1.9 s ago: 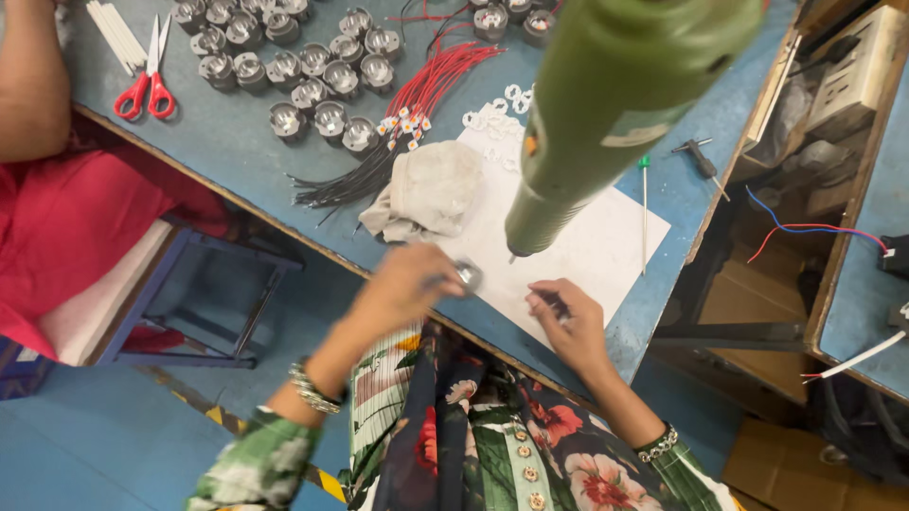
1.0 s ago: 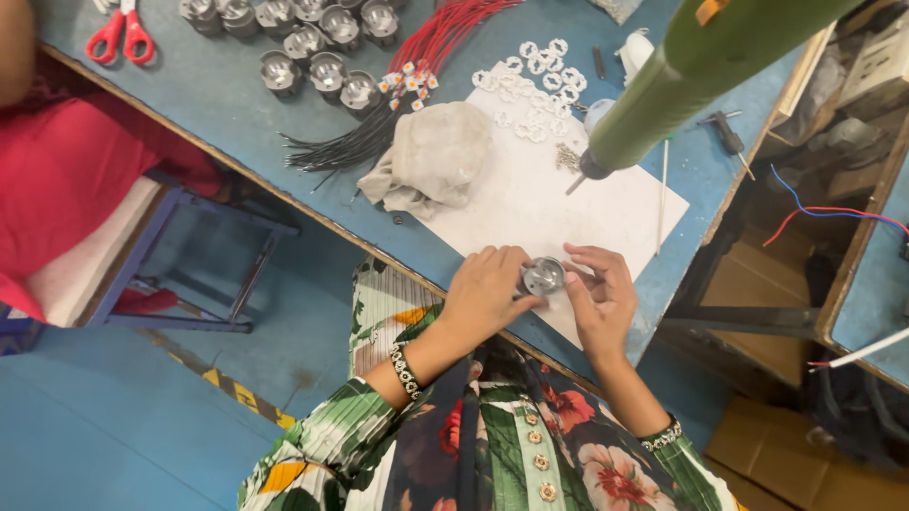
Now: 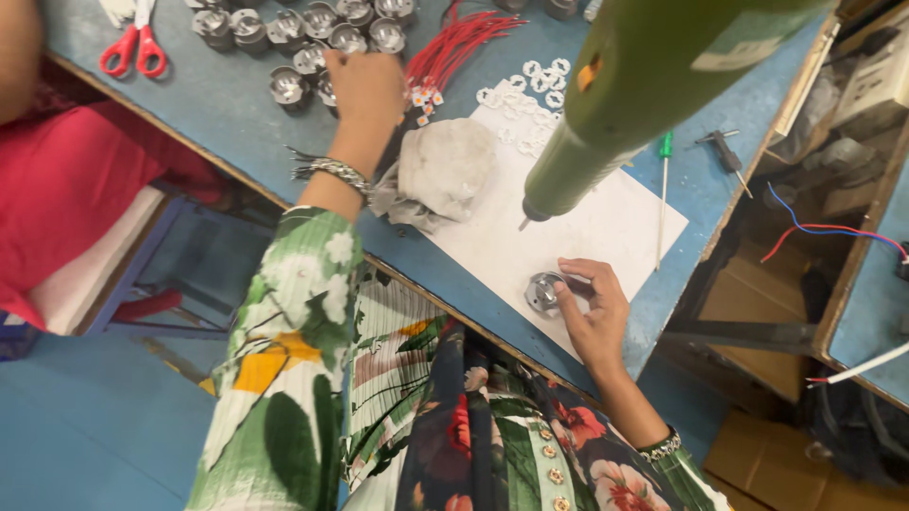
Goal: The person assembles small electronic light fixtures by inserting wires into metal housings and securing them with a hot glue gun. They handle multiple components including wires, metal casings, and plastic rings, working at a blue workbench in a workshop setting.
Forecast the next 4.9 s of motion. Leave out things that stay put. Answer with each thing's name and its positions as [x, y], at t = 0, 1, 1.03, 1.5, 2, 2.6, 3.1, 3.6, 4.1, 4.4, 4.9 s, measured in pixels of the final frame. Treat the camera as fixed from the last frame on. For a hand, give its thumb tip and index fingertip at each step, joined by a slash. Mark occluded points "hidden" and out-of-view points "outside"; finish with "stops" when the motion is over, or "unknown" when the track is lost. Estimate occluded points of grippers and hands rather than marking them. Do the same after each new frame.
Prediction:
LED chip with red and black wires: hidden [430, 319] [446, 321] [516, 331] [534, 336] [535, 331] [531, 331] stops
white plastic ring: hidden hidden hidden hidden hidden hidden hidden [495, 248] [523, 329] stops
left hand: [393, 82]/[388, 85] [409, 324]/[433, 307] [421, 324]/[447, 304] [496, 328]/[517, 296] [519, 160]/[518, 144] [529, 150]/[523, 134] [531, 158]/[529, 140] [507, 260]/[521, 246] [510, 320]/[527, 313] [514, 331]/[525, 315] [520, 332]/[529, 316]
right hand: [559, 284]/[564, 268] [590, 270]/[589, 261] [611, 272]/[609, 263] [538, 342]/[535, 327] [552, 337]/[549, 331] [555, 335]/[551, 330] [550, 339]/[546, 332] [550, 331]/[546, 326] [538, 336]/[544, 331] [538, 336]/[543, 331] [538, 337]/[540, 324]

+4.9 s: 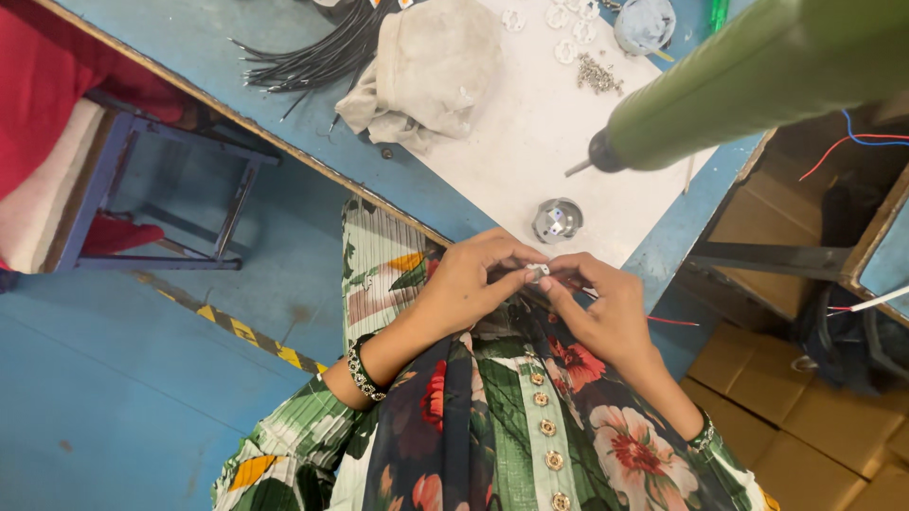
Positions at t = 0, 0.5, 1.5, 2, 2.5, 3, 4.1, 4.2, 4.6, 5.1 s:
LED chip with red and black wires: [537, 273] [539, 276] [524, 206] stops
white plastic ring: [537, 273] [539, 276] [522, 206] stops
left hand: [530, 278]/[541, 259] [527, 276]/[538, 267] [518, 210]/[518, 195] stops
right hand: [550, 282]/[551, 267] [551, 279]/[549, 274] [665, 82]/[689, 59] [667, 60]/[690, 27] [696, 42]/[704, 30] [689, 29]/[694, 14] [695, 65]/[728, 36] [696, 64]/[730, 36] [715, 29]/[725, 32] [716, 26]/[719, 18]

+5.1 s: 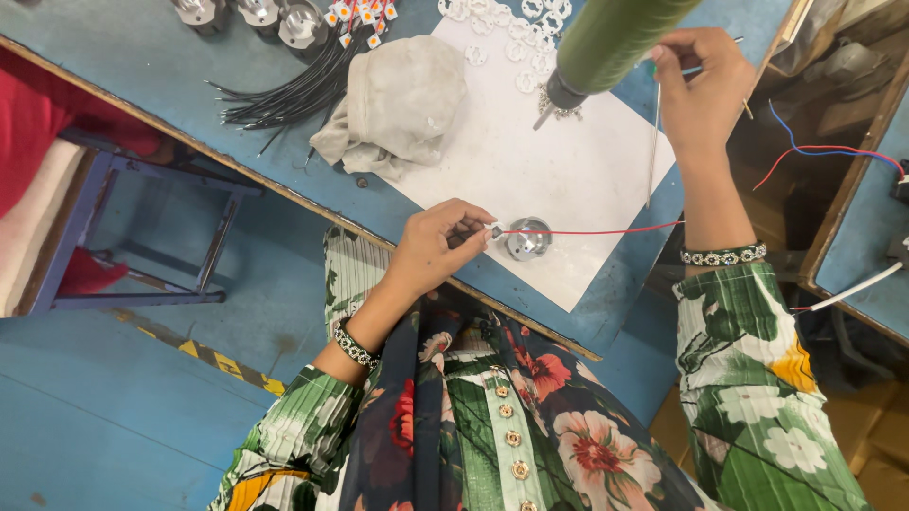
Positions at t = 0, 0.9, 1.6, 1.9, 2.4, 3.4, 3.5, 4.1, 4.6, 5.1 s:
LED chip with red and black wires: [494, 231] [495, 231] [494, 229] [495, 230] [494, 230] [525, 256] [530, 263] stops
white plastic ring: [493, 231] [493, 231] [493, 229] [493, 230] [492, 230] [525, 256] [530, 263] stops
thin applicator stick with yellow end: hidden hidden hidden [654, 70] [632, 73] [563, 265] [559, 267] stops
left hand: [487, 234]/[488, 221] [486, 234]/[488, 221] [487, 231]/[488, 218] [488, 231]/[489, 218] [487, 232]/[488, 219] [513, 260]/[520, 248] stops
right hand: [662, 53]/[664, 47] [643, 73]/[656, 51] [674, 58]/[680, 50] [668, 58]/[665, 54] [660, 63]/[659, 59] [595, 273]/[593, 265] [593, 273]/[590, 264] [583, 276]/[583, 264] stops

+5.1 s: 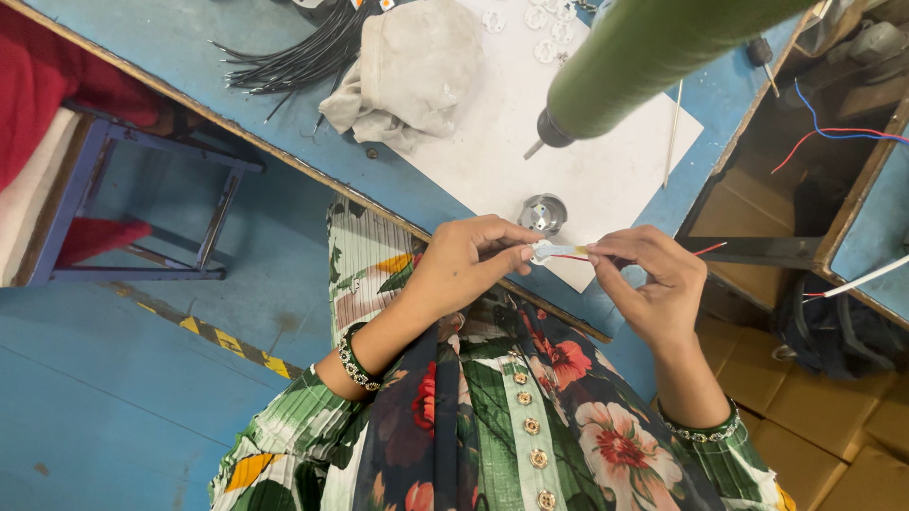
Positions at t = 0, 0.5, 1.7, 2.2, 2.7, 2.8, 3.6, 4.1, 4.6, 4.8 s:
LED chip with red and black wires: [540, 251] [536, 249] [530, 245] [511, 252] [518, 248] [515, 248] [536, 242] [545, 228] [553, 219] [556, 218]
white plastic ring: [540, 251] [536, 249] [530, 245] [511, 252] [518, 248] [515, 248] [536, 242] [545, 228] [553, 219] [556, 218]
thin applicator stick with yellow end: [567, 251] [566, 250] hidden hidden hidden hidden [633, 56] stops
left hand: [524, 251]/[537, 237] [522, 249]/[533, 236] [515, 245]/[524, 232] [498, 254]/[506, 241] [499, 251]/[510, 237] [499, 248]/[508, 235] [523, 243]/[533, 226] [513, 238]/[544, 230] [522, 228]/[532, 223] [525, 226]/[530, 221]
right hand: [595, 257]/[594, 245] [597, 258]/[597, 246] [715, 172]/[702, 177] [701, 14]/[700, 5] [678, 67]/[679, 49] [673, 109]/[678, 85] [560, 255]/[552, 245] [588, 234]/[561, 226] [602, 236]/[568, 221] [602, 238]/[571, 222]

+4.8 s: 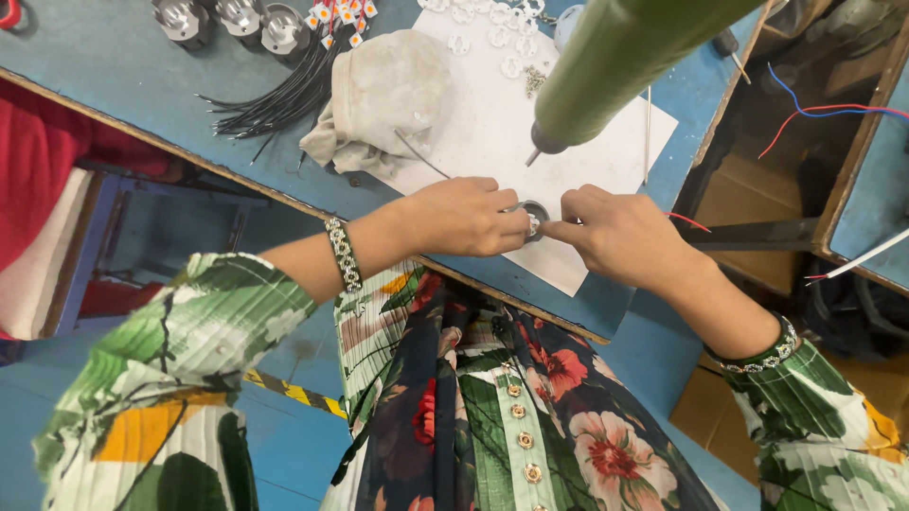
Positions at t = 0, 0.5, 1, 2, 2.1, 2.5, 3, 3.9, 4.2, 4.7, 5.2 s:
round metal housing: [530, 221] [537, 223] [544, 225] [541, 239] [541, 236] [541, 234] [540, 240] [542, 218] [543, 210] stops
LED chip with red and black wires: [533, 224] [540, 232] [543, 235] [542, 244] [543, 242] [542, 241] [546, 242] [535, 237] [547, 219] stops
white plastic ring: [533, 224] [540, 232] hidden hidden hidden hidden [546, 242] [533, 240] [547, 219] stops
left hand: [503, 237]/[507, 231] [513, 233]/[517, 230] [521, 229]/[522, 225] [519, 251]/[517, 246] [518, 247]/[517, 241] [516, 240]/[517, 236] [517, 238]/[517, 233] [504, 243]/[507, 238] [518, 225]/[522, 220] [526, 219]/[535, 213] [526, 222]/[529, 215]
right hand: [581, 237]/[548, 227] [579, 247]/[551, 232] [575, 249]/[552, 244] [564, 256]/[561, 251] [564, 255]/[563, 250] [572, 254]/[560, 250] [564, 244]/[569, 238] [560, 230]/[558, 225] [568, 226]/[560, 208] [580, 222]/[558, 211] [587, 220]/[559, 205]

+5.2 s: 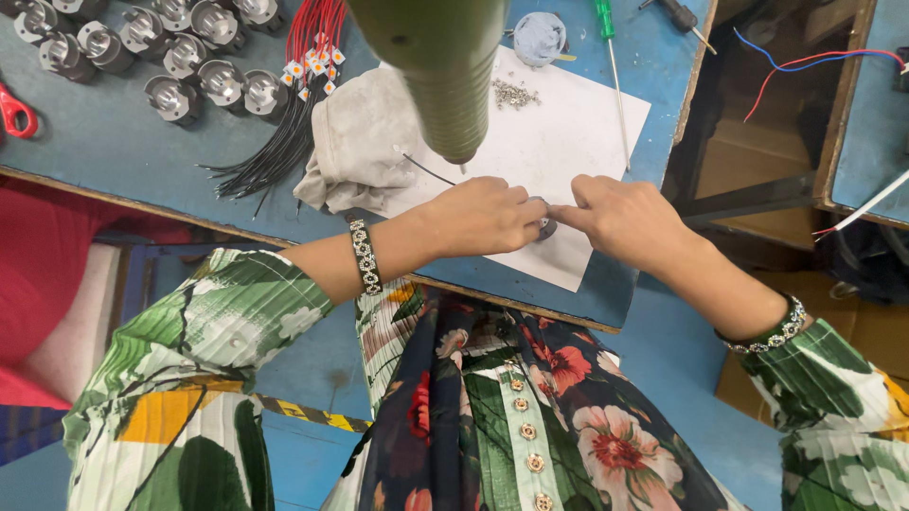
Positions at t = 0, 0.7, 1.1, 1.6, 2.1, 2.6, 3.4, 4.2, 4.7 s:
left hand: [525, 232]/[527, 225] [531, 228]/[530, 220] [528, 228]/[532, 215] [522, 233]/[518, 226] [522, 229]/[521, 223] [521, 230]/[515, 226] [520, 233]/[519, 225] [514, 244]/[497, 244] [511, 245]/[499, 242]
right hand: [586, 221]/[556, 211] [571, 216]/[563, 208] [581, 206]/[557, 200] [569, 202]/[568, 199] [558, 203]/[560, 194] [554, 207]/[550, 196] [546, 199]/[543, 192] [542, 245]/[547, 203] [545, 246]/[545, 201]

